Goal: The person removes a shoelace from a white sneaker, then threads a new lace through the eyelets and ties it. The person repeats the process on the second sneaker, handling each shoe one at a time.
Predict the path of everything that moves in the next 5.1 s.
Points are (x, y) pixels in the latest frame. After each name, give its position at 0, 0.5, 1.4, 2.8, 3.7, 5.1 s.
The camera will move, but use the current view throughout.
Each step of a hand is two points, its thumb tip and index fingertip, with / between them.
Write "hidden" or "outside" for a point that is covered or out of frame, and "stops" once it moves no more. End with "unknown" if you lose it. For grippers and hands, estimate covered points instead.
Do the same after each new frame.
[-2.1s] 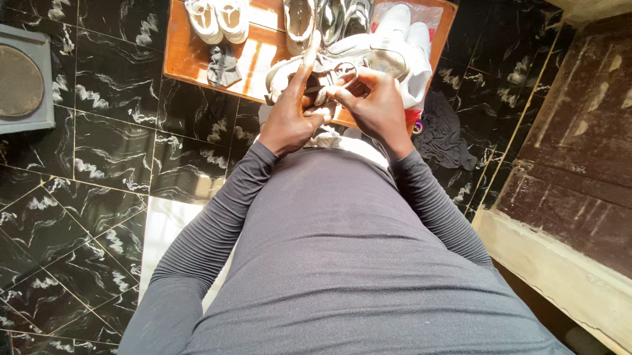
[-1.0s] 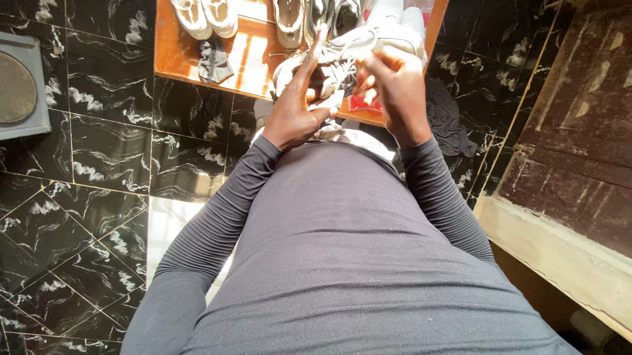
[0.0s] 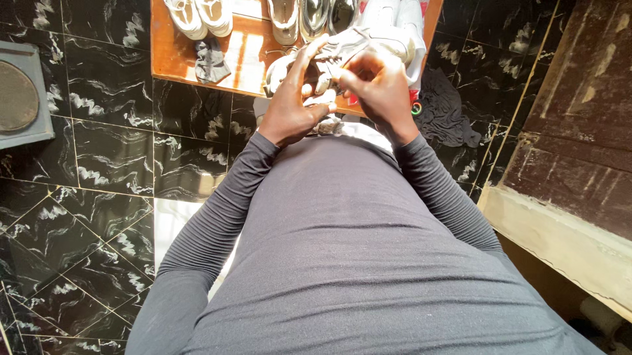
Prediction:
left hand: (331, 105)/(316, 40) (317, 92)/(315, 34) (318, 105)/(312, 38) (324, 102)/(310, 56) (320, 100)/(310, 57) (319, 98)/(312, 60)
right hand: (343, 75)/(344, 75) (341, 64)/(344, 63) (324, 78)/(331, 73) (333, 77)/(341, 78) (336, 87)/(341, 89) (339, 98)/(343, 94)

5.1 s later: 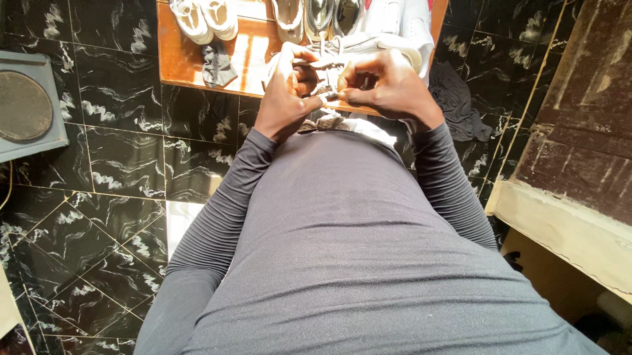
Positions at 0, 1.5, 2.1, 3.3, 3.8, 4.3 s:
worn white and grey sneaker: (336, 63) (335, 62) (336, 62) (333, 49) (323, 37) (313, 43)
off-white shoelace: (331, 77) (328, 74) (330, 74) (429, 88) (330, 56) (316, 71)
left hand: (320, 96)/(312, 57) (321, 98)/(312, 61) (319, 99)/(312, 63) (301, 84)/(286, 56) (285, 55)/(280, 41) (299, 57)/(291, 43)
right hand: (339, 95)/(343, 91) (332, 76)/(341, 73) (336, 85)/(347, 80) (550, 55)/(539, 55) (435, 57)/(435, 52) (336, 74)/(344, 63)

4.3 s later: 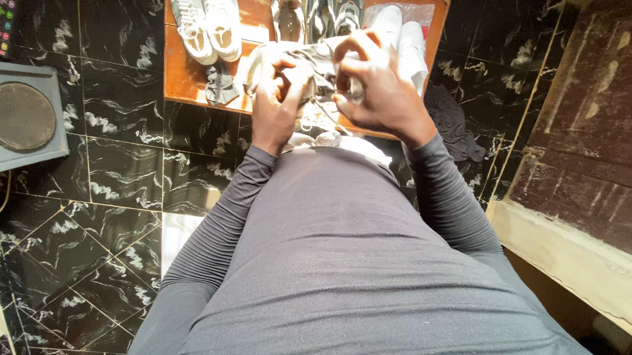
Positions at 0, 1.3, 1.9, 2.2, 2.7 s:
worn white and grey sneaker: (316, 69) (314, 76) (316, 81) (317, 82) (312, 87)
off-white shoelace: (318, 94) (344, 71) (345, 84) (345, 82) (342, 73)
left hand: (303, 81)/(296, 68) (329, 110)/(327, 53) (328, 113)/(326, 77) (329, 112)/(328, 84) (328, 113)/(313, 75)
right hand: (337, 97)/(345, 87) (344, 89)/(356, 92) (350, 92)/(351, 93) (353, 80)/(354, 85) (349, 81)/(350, 83)

